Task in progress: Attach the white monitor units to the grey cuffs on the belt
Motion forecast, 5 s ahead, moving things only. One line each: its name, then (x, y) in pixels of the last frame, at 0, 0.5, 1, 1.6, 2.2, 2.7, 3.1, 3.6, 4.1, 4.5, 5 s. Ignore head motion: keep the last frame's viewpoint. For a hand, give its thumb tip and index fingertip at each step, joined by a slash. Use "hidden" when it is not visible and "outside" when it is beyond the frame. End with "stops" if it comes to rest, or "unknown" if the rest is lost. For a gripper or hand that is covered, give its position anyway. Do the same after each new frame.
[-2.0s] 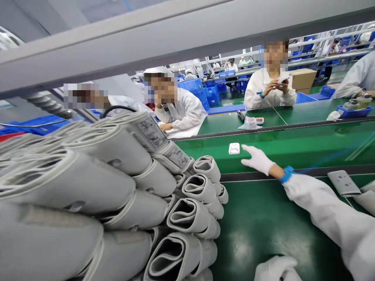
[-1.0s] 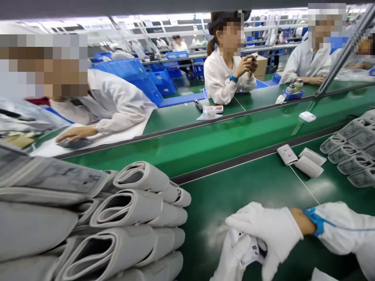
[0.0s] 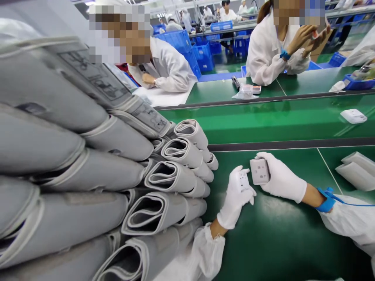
white monitor unit: (243, 181) (242, 180) (243, 187) (242, 186) (243, 191) (244, 194) (250, 194) (249, 179) (243, 182) (246, 187) (248, 188)
rolled grey cuff: (260, 171) (256, 177) (258, 188) (259, 184) (258, 188) (257, 194) (261, 193) (260, 185) (253, 199) (252, 205) (253, 207)
left hand: (253, 190)/(243, 168) (254, 184)/(245, 170) (249, 184)/(250, 174) (239, 178)/(239, 165) (234, 183)/(249, 172) (246, 186)/(249, 175) (264, 210)/(245, 169) (249, 198)/(247, 170) (244, 181)/(250, 184) (244, 186)/(250, 189) (251, 195)/(254, 191)
right hand: (261, 181)/(255, 157) (257, 187)/(253, 162) (257, 196)/(257, 173) (258, 195)/(256, 161) (257, 198)/(253, 173) (257, 199)/(249, 180) (252, 206)/(253, 175) (259, 197)/(255, 167) (263, 187)/(255, 187) (264, 196)/(254, 183) (262, 200)/(253, 183)

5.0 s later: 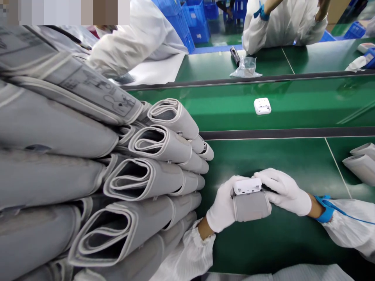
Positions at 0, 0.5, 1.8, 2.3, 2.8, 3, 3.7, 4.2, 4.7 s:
white monitor unit: (247, 186) (250, 186) (267, 77) (257, 75) stops
rolled grey cuff: (252, 206) (254, 207) (264, 89) (256, 88) stops
white monitor unit: (262, 106) (262, 106) (262, 106) (260, 154) (257, 215) (252, 202) (252, 201) (239, 185) (235, 185)
rolled grey cuff: (360, 169) (360, 169) (360, 169) (360, 169) (360, 169) (353, 169) (326, 166) (264, 157) (258, 164)
left hand: (250, 189)/(253, 185) (251, 190)/(252, 187) (246, 187)/(245, 165) (246, 185)/(244, 164) (252, 193)/(260, 176) (254, 191)/(256, 175) (251, 185)/(255, 172) (246, 183)/(238, 162) (220, 173)/(236, 159)
right hand: (262, 195)/(253, 178) (261, 191)/(253, 185) (262, 85)/(278, 77) unknown

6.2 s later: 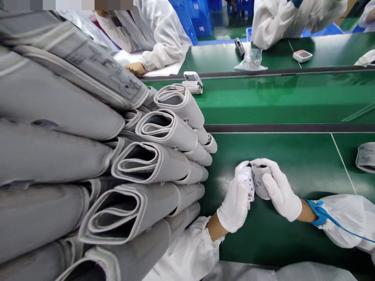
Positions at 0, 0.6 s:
left hand: (241, 179)/(248, 164) (260, 192)/(244, 158)

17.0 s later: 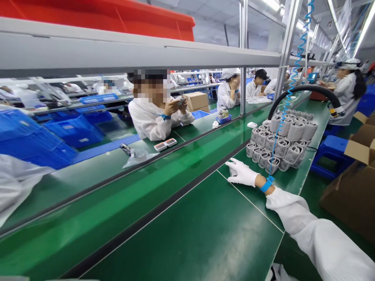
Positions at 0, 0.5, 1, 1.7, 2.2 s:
rolled grey cuff: (233, 170) (233, 170) (231, 168) (192, 166) (180, 170)
right hand: (229, 181)/(226, 163) (227, 181)/(225, 163) (226, 163)/(227, 154) (189, 174)/(193, 151) (180, 175)/(181, 157)

